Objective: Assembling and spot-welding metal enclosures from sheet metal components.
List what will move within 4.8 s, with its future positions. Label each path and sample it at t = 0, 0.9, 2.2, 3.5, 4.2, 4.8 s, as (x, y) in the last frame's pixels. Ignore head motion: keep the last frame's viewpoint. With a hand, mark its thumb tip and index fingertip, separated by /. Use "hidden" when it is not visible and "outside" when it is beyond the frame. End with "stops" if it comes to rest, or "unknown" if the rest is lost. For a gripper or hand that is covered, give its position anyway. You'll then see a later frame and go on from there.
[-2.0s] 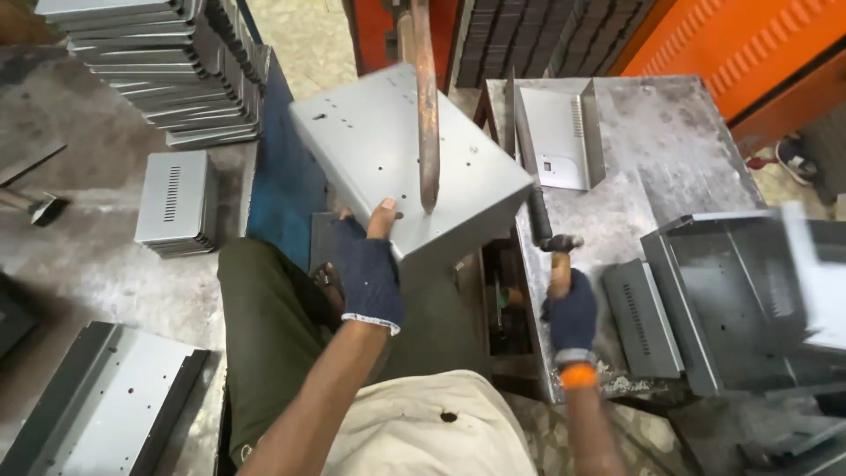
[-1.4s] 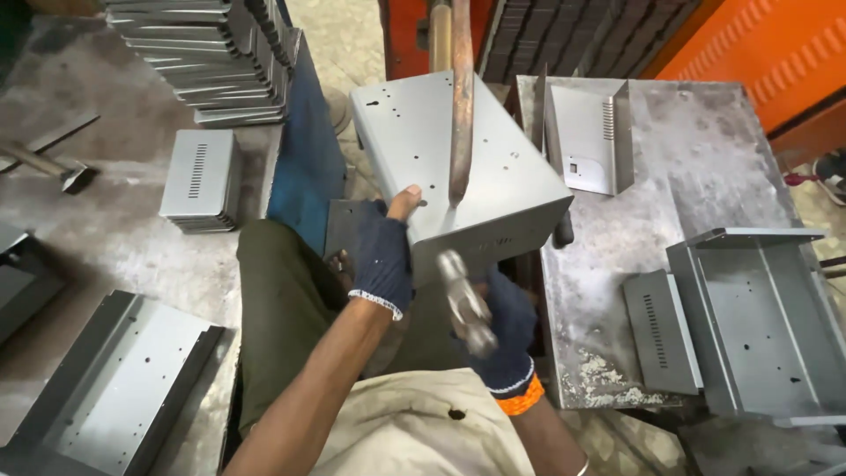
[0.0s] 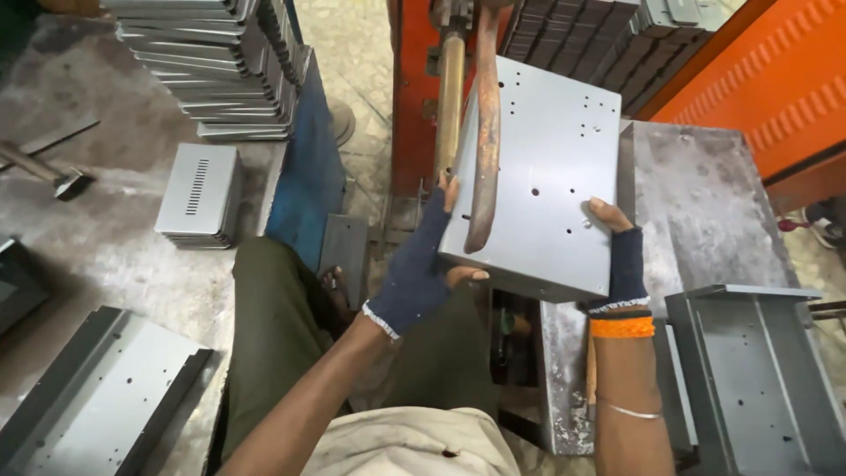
grey sheet-metal enclosure with vented ends: (535, 178) (524, 160) (489, 159) (570, 218) (573, 204) (556, 235)
left hand: (490, 277)/(456, 176) (483, 260)/(420, 178) (427, 249)/(384, 175) (462, 255)/(448, 192) (464, 238)/(454, 176) (398, 196)/(453, 202)
right hand: (597, 204)/(581, 204) (592, 181)/(577, 185) (549, 217)/(536, 204) (491, 201)/(508, 208) (507, 197)/(514, 203) (498, 223)/(513, 234)

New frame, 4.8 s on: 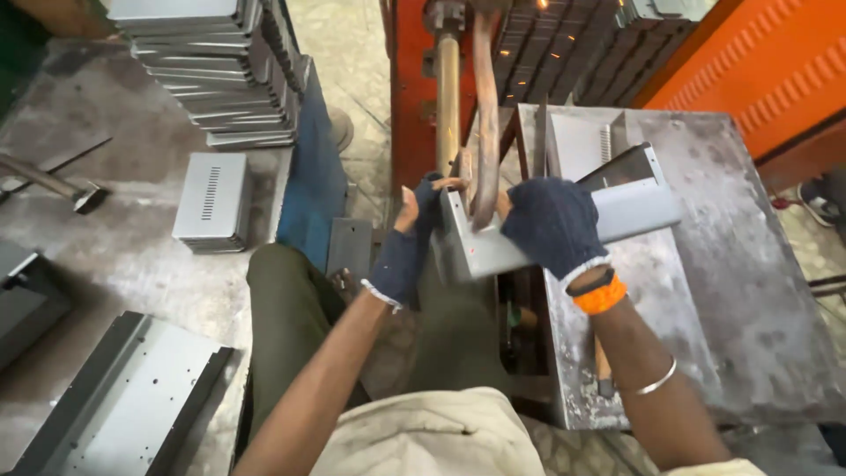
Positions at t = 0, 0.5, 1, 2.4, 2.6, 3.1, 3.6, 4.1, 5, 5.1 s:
grey sheet-metal enclosure with vented ends: (562, 214) (464, 310) (503, 321) (561, 292) (517, 316) (405, 185) (409, 142) (403, 143) (399, 145) (400, 153)
ball-peen hammer with wooden handle: (601, 354) (601, 354) hidden (555, 373) (592, 342) (609, 330) stops
left hand: (410, 177)/(462, 184) (375, 266)/(398, 268) (428, 268)/(423, 294) (462, 270)/(471, 287) (452, 264)/(453, 300) (445, 187)/(425, 201) (446, 165)/(431, 176) (442, 180)/(432, 175) (456, 164)/(443, 163) (455, 166)/(442, 166)
right hand: (506, 203)/(520, 215) (568, 280)/(556, 306) (605, 285)/(613, 261) (527, 367)/(548, 344) (581, 336)/(601, 326) (476, 259)/(497, 194) (478, 226)/(500, 177) (463, 235)/(488, 188) (522, 193)/(496, 184) (525, 199)/(499, 191)

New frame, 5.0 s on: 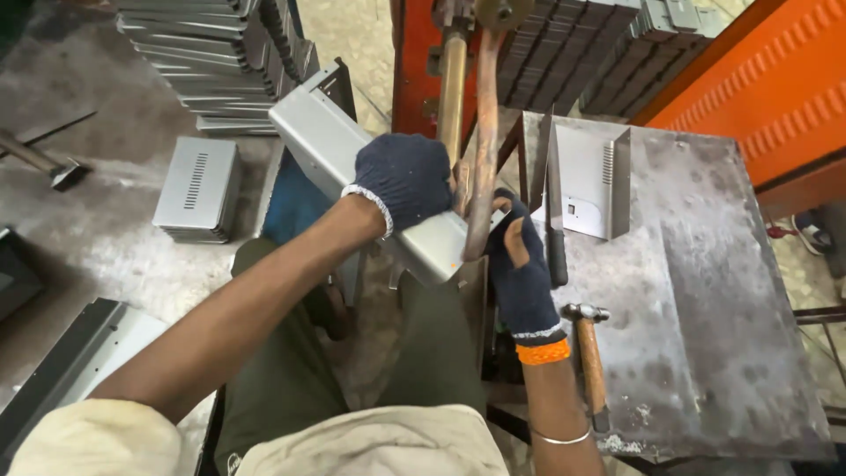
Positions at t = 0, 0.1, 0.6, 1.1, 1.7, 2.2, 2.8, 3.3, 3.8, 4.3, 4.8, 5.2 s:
grey sheet-metal enclosure with vented ends: (377, 178) (378, 187) (449, 362) (766, 350) (750, 354) (750, 354) hidden hidden hidden hidden hidden hidden
grey perforated sheet-metal chassis: (79, 360) (79, 360) (79, 360) (79, 360) (79, 360) (62, 401) (134, 138) (259, 156) outside (652, 237) (512, 257) (513, 250)
grey vented end panel: (196, 181) (196, 181) (196, 181) (196, 181) (196, 181) (196, 181) (196, 181) (182, 168) (170, 219) (328, 270) (397, 262) (413, 261)
left hand: (443, 185)/(430, 182) (442, 187)/(429, 186) (526, 342)/(505, 364) (642, 451)/(648, 421) (309, 306)/(318, 289) (136, 400)/(116, 385) (97, 159)/(71, 133) (166, 169)/(133, 174) (161, 218)/(217, 204) (339, 251)/(366, 256) (374, 253)/(403, 282) (396, 250)/(424, 279)
right hand: (510, 220)/(484, 207) (513, 225)/(486, 215) (584, 274)/(574, 312) (686, 333)/(710, 327) (481, 309)/(491, 291) (212, 304)/(198, 264) (261, 216)/(290, 162) (335, 220)/(372, 192) (336, 209)/(385, 167) (654, 283)/(672, 248) (505, 297)/(493, 278) (497, 304)/(492, 293)

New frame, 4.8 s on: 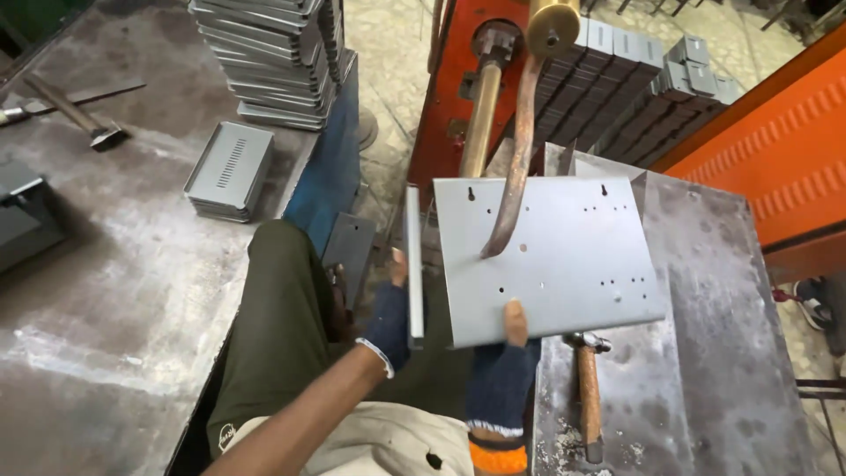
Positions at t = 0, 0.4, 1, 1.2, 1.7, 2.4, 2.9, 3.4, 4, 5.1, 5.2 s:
grey perforated sheet-metal chassis: (549, 260) (546, 260) (578, 223) (581, 194) (586, 181) (578, 188) (574, 206) (576, 182) (577, 179) (568, 172) (568, 167)
grey vented end panel: (414, 267) (429, 268) (446, 237) (452, 204) (459, 197) (451, 219) (504, 306) (510, 288) (514, 291) (509, 282) (509, 279)
left hand: (395, 254)/(417, 287) (418, 253)/(439, 287) (479, 317)/(435, 217) (490, 278)/(445, 183) (489, 272)/(450, 178) (449, 232)/(443, 196) (451, 228)/(475, 211) (460, 219)/(477, 217) (468, 224)/(485, 221) (466, 257)/(449, 200) (461, 257)/(449, 205)
right hand: (519, 314)/(507, 295) (507, 320)/(503, 310) (524, 282)/(529, 266) (530, 262)/(526, 236) (529, 247)/(530, 230) (533, 260)/(528, 246) (592, 266)/(584, 262) (598, 262)/(583, 253) (602, 249)/(596, 243) (601, 232)/(590, 226) (594, 229)/(586, 225)

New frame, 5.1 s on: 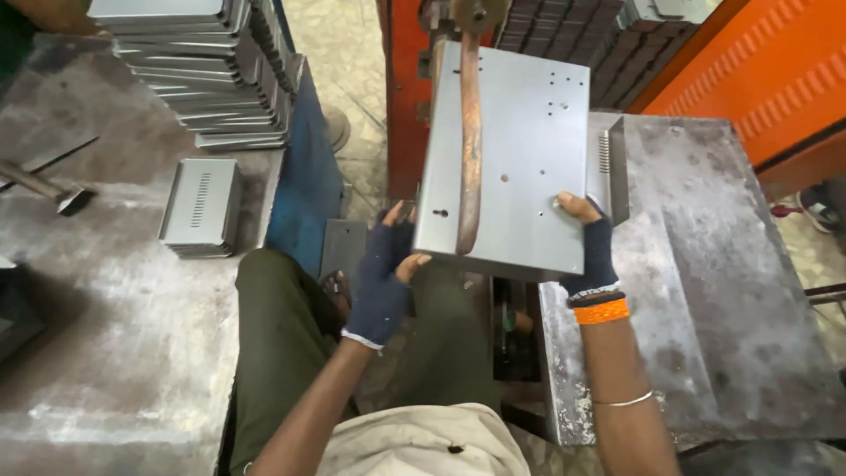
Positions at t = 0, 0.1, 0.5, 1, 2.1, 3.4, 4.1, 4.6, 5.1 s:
ball-peen hammer with wooden handle: (593, 351) (593, 351) (593, 351) (593, 351) (593, 324) (508, 349) (571, 359) stops
grey perforated sheet-metal chassis: (505, 161) (504, 157) (475, 158) (431, 160) (461, 206) (460, 251) (491, 267) (542, 241) (565, 223)
grey vented end panel: (489, 270) (488, 267) (453, 264) (398, 260) (416, 281) (418, 310) (412, 260) (433, 249) (438, 244)
left hand: (435, 258)/(405, 205) (432, 259)/(408, 209) (382, 244)/(376, 207) (340, 230)/(336, 201) (419, 287)/(411, 265) (422, 310)/(421, 281) (436, 248)/(409, 198) (452, 261)/(434, 192) (455, 263)/(440, 200)
right hand: (570, 200)/(559, 196) (562, 199)/(554, 196) (525, 209)/(518, 212) (488, 205)/(480, 182) (573, 336)/(614, 311) (499, 338)/(503, 322) (573, 285)/(592, 262) (506, 230)/(515, 227) (500, 218)/(510, 213)

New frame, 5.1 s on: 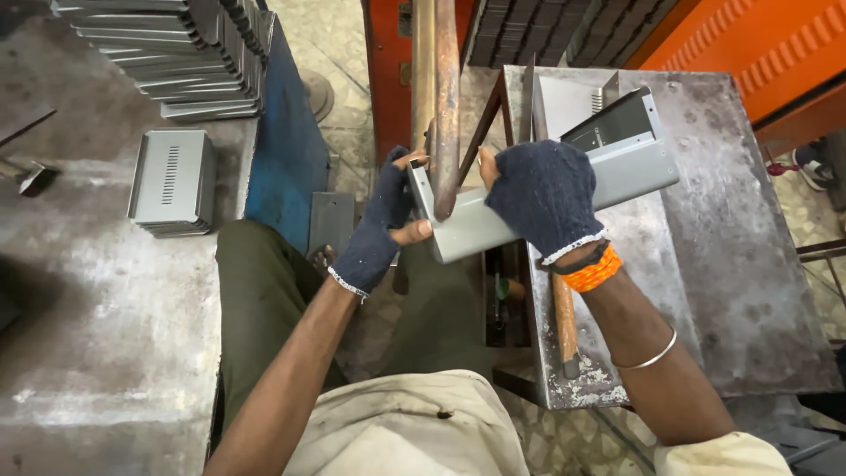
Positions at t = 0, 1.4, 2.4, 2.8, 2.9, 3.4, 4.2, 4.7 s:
ball-peen hammer with wooden handle: (564, 317) (564, 317) hidden hidden hidden (530, 463) (520, 386) (586, 300)
grey perforated sheet-metal chassis: (555, 178) (540, 173) (468, 274) (504, 263) (506, 263) (511, 268) (500, 262) (386, 269)
grey vented end panel: (422, 205) (424, 209) (470, 271) (513, 253) (515, 251) (520, 240) (514, 237) (490, 274)
left hand: (439, 224)/(422, 157) (394, 180)/(433, 164) (359, 238)/(370, 254) (408, 251)/(416, 255) (416, 252)/(421, 259) (426, 261)/(432, 284) (432, 266)/(444, 282) (407, 227)/(398, 263)
right hand: (487, 176)/(498, 170) (480, 170)/(496, 168) (521, 273)/(538, 274) (552, 293)/(580, 283) (557, 297)/(573, 287) (495, 433)/(518, 395) (501, 356)/(519, 337) (575, 300)/(585, 287)

